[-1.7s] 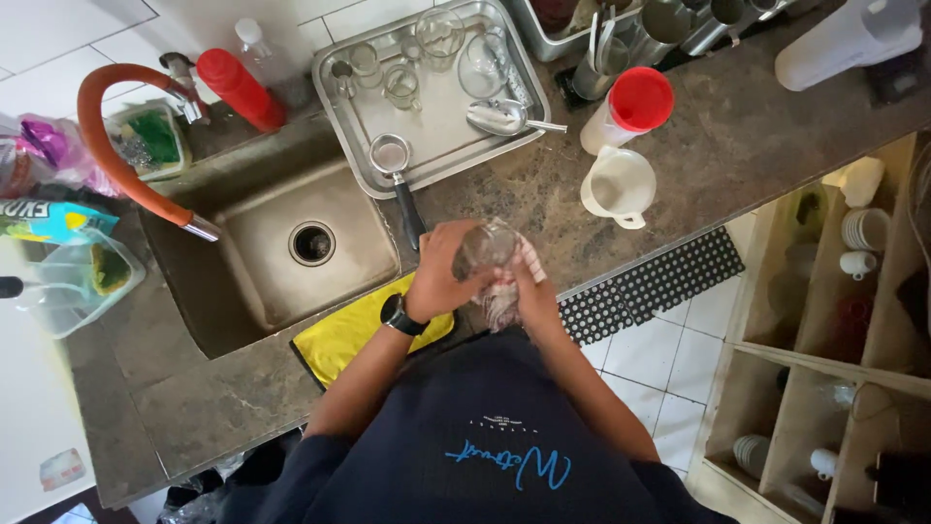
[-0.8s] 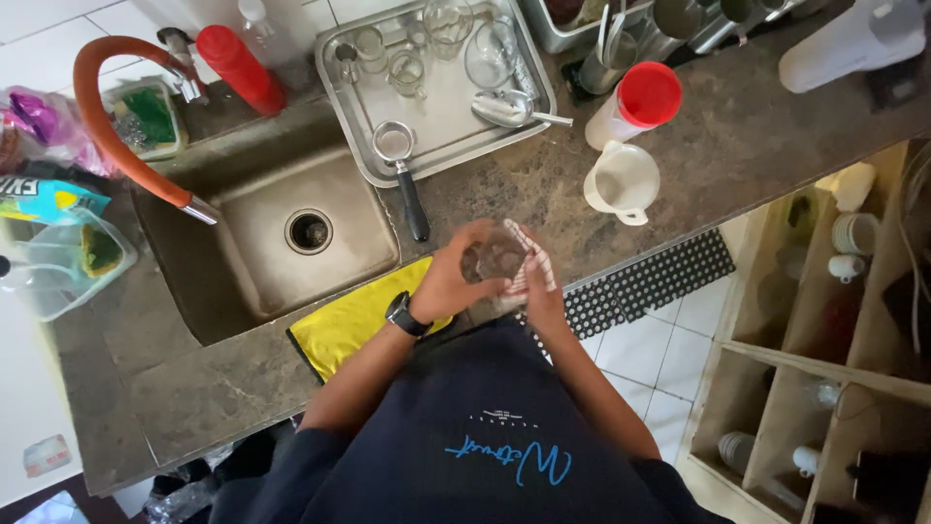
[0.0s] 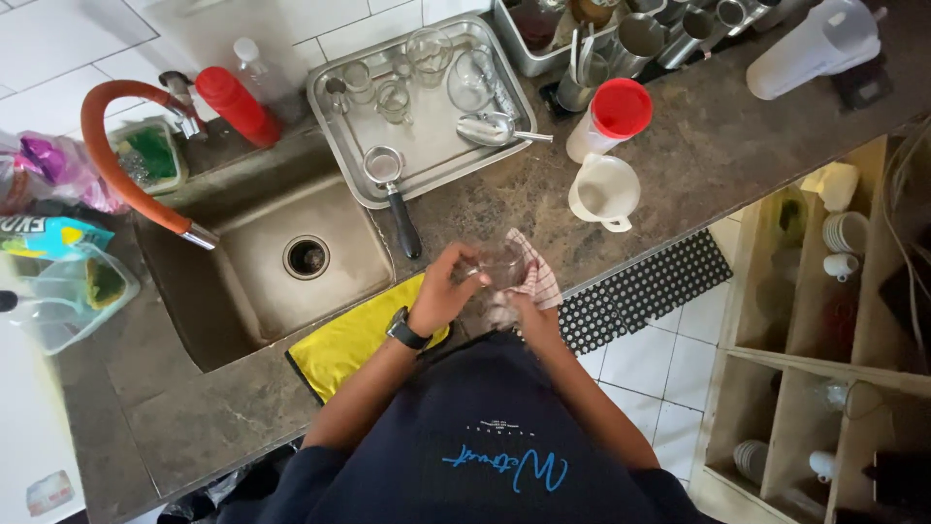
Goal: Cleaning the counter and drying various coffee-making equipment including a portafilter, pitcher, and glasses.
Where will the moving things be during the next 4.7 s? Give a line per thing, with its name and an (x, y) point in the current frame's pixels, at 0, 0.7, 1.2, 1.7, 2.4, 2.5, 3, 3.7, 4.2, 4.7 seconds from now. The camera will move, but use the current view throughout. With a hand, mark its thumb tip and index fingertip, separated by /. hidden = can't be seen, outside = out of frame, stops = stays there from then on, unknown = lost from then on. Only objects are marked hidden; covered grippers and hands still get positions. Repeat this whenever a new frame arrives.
small clear glass cup: (499, 266) (504, 288) (500, 286) (504, 275) (541, 253) (535, 255) (541, 231) (566, 239) (558, 250) (564, 281)
red and white checked towel: (529, 278) (519, 307) (517, 304) (533, 295) (573, 282) (567, 279) (572, 259) (589, 256) (588, 264) (595, 286)
left hand: (489, 275)/(476, 259) (495, 274)/(476, 274) (481, 264)/(475, 280) (502, 267)/(487, 277) (536, 257)/(516, 267) (536, 248)/(518, 253) (543, 237)/(523, 252) (571, 233)/(543, 241) (583, 252)/(552, 213) (564, 267)/(541, 263)
right hand: (497, 303)/(516, 276) (518, 301)/(512, 292) (509, 305)/(506, 284) (526, 279)/(531, 281) (558, 274)/(571, 237) (550, 281)/(567, 240) (557, 260)/(565, 222) (584, 226)/(576, 234) (587, 260)/(577, 230) (590, 273)/(569, 253)

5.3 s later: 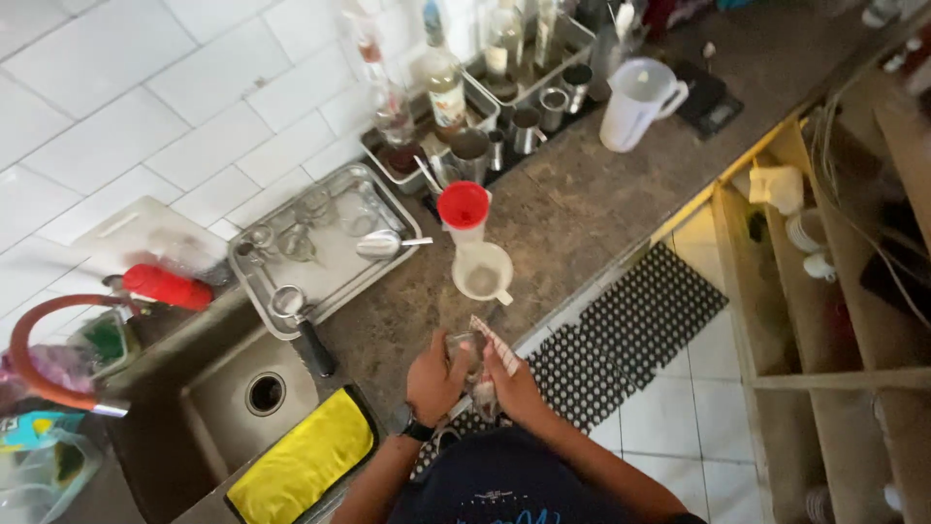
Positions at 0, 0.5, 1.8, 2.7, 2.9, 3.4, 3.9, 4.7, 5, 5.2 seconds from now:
small clear glass cup: (464, 354) (431, 355) (412, 352) (428, 356) (438, 355) (435, 354) (441, 379) (418, 372) stops
red and white checked towel: (492, 358) (461, 361) (446, 366) (449, 362) (467, 362) (465, 357) (470, 391) (443, 375) (445, 373) (453, 379)
left hand: (465, 349)/(446, 335) (416, 343)/(415, 339) (394, 334)/(407, 328) (425, 350)/(427, 335) (440, 361)/(418, 335) (444, 365)/(415, 339) (456, 396)/(433, 349) (429, 374)/(415, 349) (426, 370)/(410, 345) (429, 371)/(406, 336)
right hand: (486, 345)/(479, 331) (457, 365)/(448, 353) (438, 368)/(429, 338) (437, 365)/(429, 334) (470, 351)/(461, 337) (494, 335)/(452, 331) (446, 354)/(450, 341) (431, 395)/(429, 352) (441, 378)/(433, 348) (450, 361)/(439, 367)

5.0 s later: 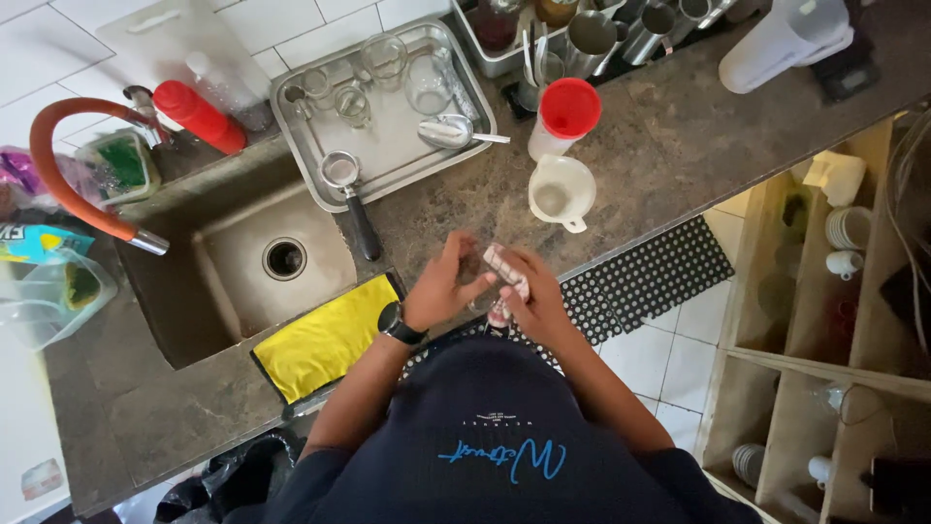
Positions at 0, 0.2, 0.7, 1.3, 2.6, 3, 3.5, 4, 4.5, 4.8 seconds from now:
small clear glass cup: (477, 269) (483, 270) (478, 248) (469, 255) (481, 274) (479, 275) (480, 268) (475, 247) (482, 265) (484, 277)
red and white checked towel: (506, 279) (509, 286) (500, 281) (499, 288) (526, 290) (526, 294) (524, 288) (506, 297) (513, 283) (517, 275)
left hand: (493, 273)/(475, 242) (498, 275)/(475, 231) (473, 246)/(463, 229) (456, 239)/(456, 228) (478, 258)/(475, 247) (483, 259)/(480, 256) (467, 242)/(473, 238) (470, 240)/(454, 230) (486, 258)/(464, 241) (475, 265)/(472, 253)
right hand: (502, 283)/(496, 251) (512, 268)/(494, 270) (502, 276)/(507, 243) (496, 286)/(490, 251) (512, 285)/(508, 263) (518, 290)/(506, 266) (516, 273)/(509, 255) (498, 278)/(500, 261) (508, 280)/(504, 249) (526, 272)/(508, 247)

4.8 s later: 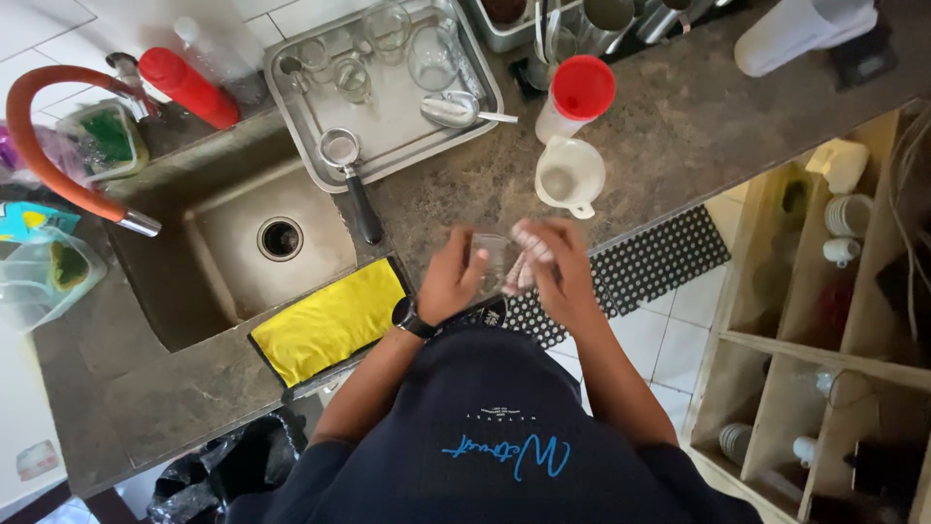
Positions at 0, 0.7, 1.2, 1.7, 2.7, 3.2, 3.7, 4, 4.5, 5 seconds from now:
small clear glass cup: (490, 261) (456, 237) (429, 256) (421, 273) (411, 274) (410, 266) (414, 246) (462, 192) (496, 162) (497, 158)
red and white checked towel: (525, 259) (482, 287) (478, 289) (474, 296) (458, 292) (454, 310) (469, 316) (514, 291) (519, 271) (508, 272)
left hand: (481, 248)/(477, 235) (469, 253)/(438, 223) (450, 262)/(431, 224) (452, 289)/(431, 245) (440, 287)/(421, 236) (434, 272)/(416, 239) (443, 262)/(428, 225) (473, 213)/(462, 179) (504, 187)/(488, 149) (508, 190)/(485, 149)
right hand: (534, 256)/(517, 230) (487, 266)/(484, 250) (502, 262)/(492, 248) (469, 276)/(474, 269) (451, 275)/(464, 269) (458, 275)/(461, 294) (463, 295)/(466, 288) (519, 260)/(510, 259) (530, 259)/(515, 262) (520, 252)/(504, 261)

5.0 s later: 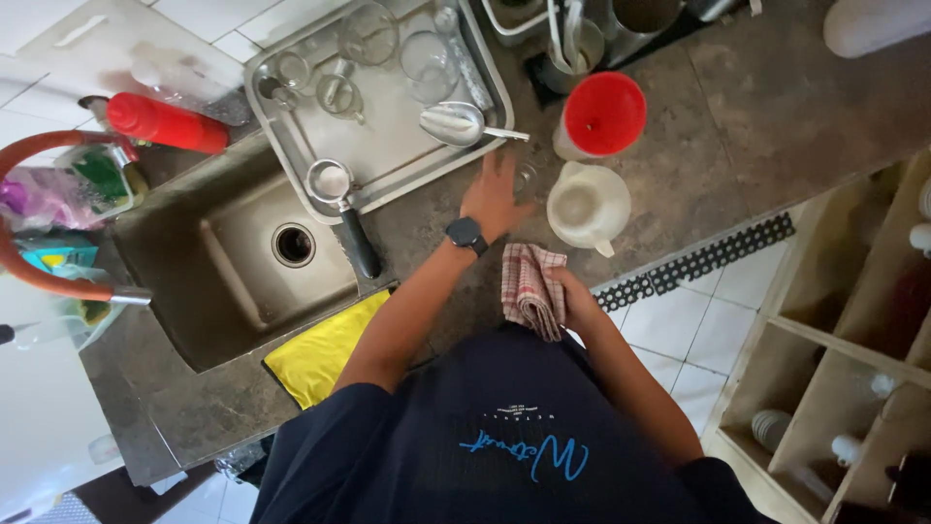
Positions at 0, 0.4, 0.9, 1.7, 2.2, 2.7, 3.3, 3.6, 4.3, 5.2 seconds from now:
small clear glass cup: (339, 95) (339, 95) (344, 76) (410, 204) (452, 262) (448, 261) (474, 257) (474, 265) (438, 284) (445, 347)
red and white checked towel: (532, 288) (526, 283) (529, 285) (493, 246) (492, 266) (500, 275) (512, 280) (508, 286) (516, 263) (534, 266)
left hand: (534, 203)/(509, 154) (407, 132)/(370, 98) (377, 93)/(341, 49) (420, 206)/(400, 163) (462, 254)/(447, 229) (463, 276)/(436, 225) (489, 282)/(458, 221) (488, 286)/(462, 222) (455, 283)/(437, 238) (450, 340)/(479, 301)
right hand: (546, 269)/(528, 274) (542, 263)/(523, 267) (550, 271)/(529, 267) (527, 222)/(506, 207) (488, 267)/(496, 219) (516, 262)/(510, 271) (529, 259)/(518, 259) (532, 248)/(508, 252) (563, 239)/(525, 221) (540, 250)/(557, 237)

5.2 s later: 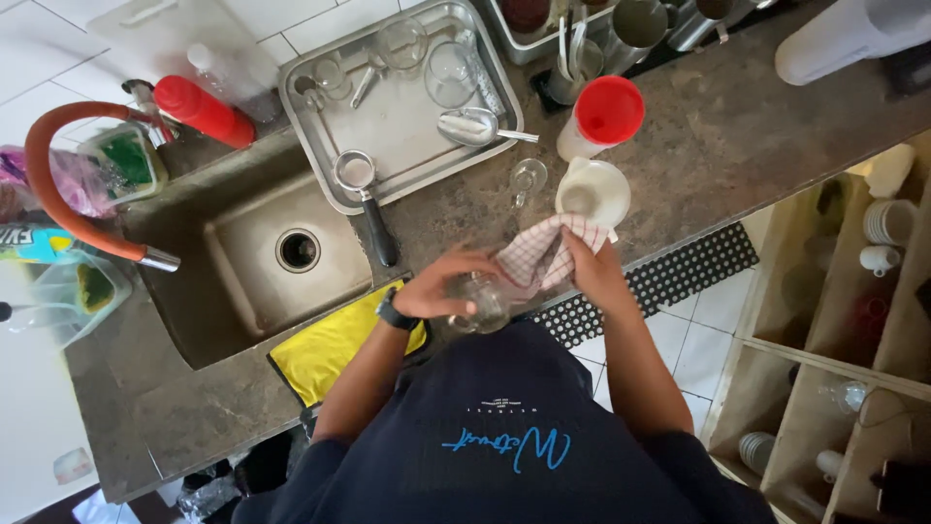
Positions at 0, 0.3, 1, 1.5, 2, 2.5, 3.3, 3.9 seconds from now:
small clear glass cup: (479, 301) (488, 279) (489, 254) (516, 271) (498, 270) (497, 292) (478, 308) (504, 275)
red and white checked towel: (545, 252) (552, 242) (550, 250) (544, 261) (530, 263) (535, 277) (515, 313) (546, 295)
left hand: (477, 305)/(502, 272) (489, 284)/(500, 249) (491, 255)/(481, 222) (541, 298)/(523, 244) (510, 279)/(490, 251) (514, 317)/(496, 264) (484, 340)/(472, 283) (530, 298)/(504, 247)
right hand: (553, 233)/(564, 228) (573, 233)/(555, 201) (585, 251)/(547, 229) (554, 231)/(514, 251) (524, 262)/(520, 243) (529, 279)/(531, 272) (524, 303)/(513, 304) (550, 295)/(549, 285)

